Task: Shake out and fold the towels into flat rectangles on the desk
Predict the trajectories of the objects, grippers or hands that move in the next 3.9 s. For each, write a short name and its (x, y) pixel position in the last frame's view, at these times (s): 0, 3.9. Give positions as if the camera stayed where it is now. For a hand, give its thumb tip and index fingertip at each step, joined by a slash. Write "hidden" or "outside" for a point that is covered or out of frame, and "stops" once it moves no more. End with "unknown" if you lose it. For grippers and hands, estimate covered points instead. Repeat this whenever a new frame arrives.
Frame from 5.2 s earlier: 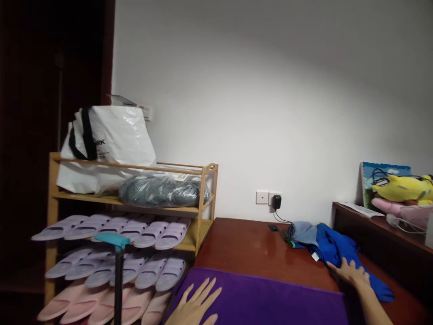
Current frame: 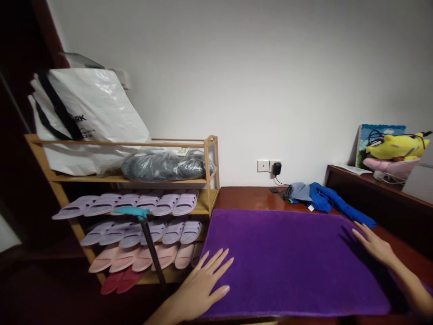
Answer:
purple towel: (291, 262) (293, 273)
left hand: (226, 288)/(236, 259) (266, 188)/(260, 188)

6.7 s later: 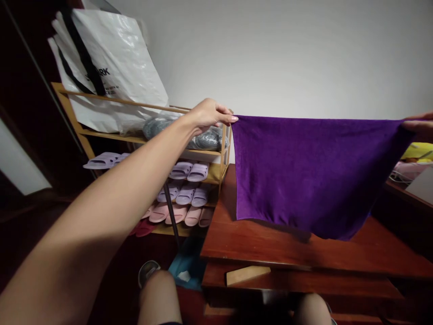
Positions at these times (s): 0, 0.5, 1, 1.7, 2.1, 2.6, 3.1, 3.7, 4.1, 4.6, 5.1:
purple towel: (308, 173) (288, 183) (273, 180) (283, 186) (276, 227) (259, 226) (255, 230) (258, 236) (260, 227) (262, 214) (261, 213)
left hand: (237, 123)/(233, 120) (224, 127)/(220, 128) (220, 116)/(217, 118) (170, 110)/(167, 119) (181, 162)/(175, 167) (222, 167)/(220, 168) (254, 196)/(254, 188) (251, 200)/(252, 189) (240, 260)/(247, 235) (243, 233)/(247, 215) (247, 219)/(249, 206)

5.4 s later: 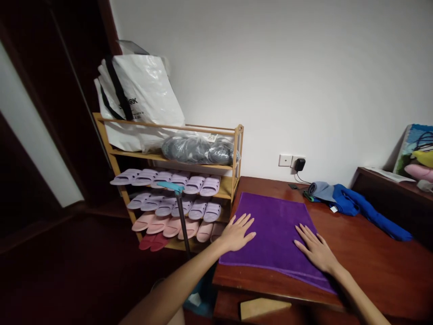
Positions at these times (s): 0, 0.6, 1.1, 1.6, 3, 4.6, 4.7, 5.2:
purple towel: (274, 235) (271, 230) (269, 221) (269, 210) (267, 195) stops
gray-blue towel: (323, 191) (323, 191) (323, 191) (323, 191) (323, 191) (323, 191) (321, 187) (335, 174)
left hand: (256, 233)/(256, 219) (252, 247)/(255, 229) (259, 230)/(259, 217) (258, 211)/(255, 203) unknown
right hand: (295, 242)/(296, 226) (303, 256)/(306, 237) (296, 235)/(297, 222) (278, 218)/(282, 210) (274, 203)/(277, 197) (304, 191)/(309, 185) (307, 193)/(311, 188) (342, 172)/(345, 165)

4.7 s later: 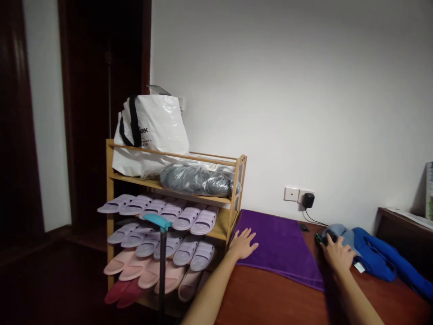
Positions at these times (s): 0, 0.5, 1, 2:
gray-blue towel: (342, 237) (361, 225) outside outside
left hand: (258, 244)/(256, 233) (257, 240)/(255, 232) (293, 300)/(297, 294) outside
right hand: (323, 241)/(328, 234) (368, 219)/(369, 209) unknown

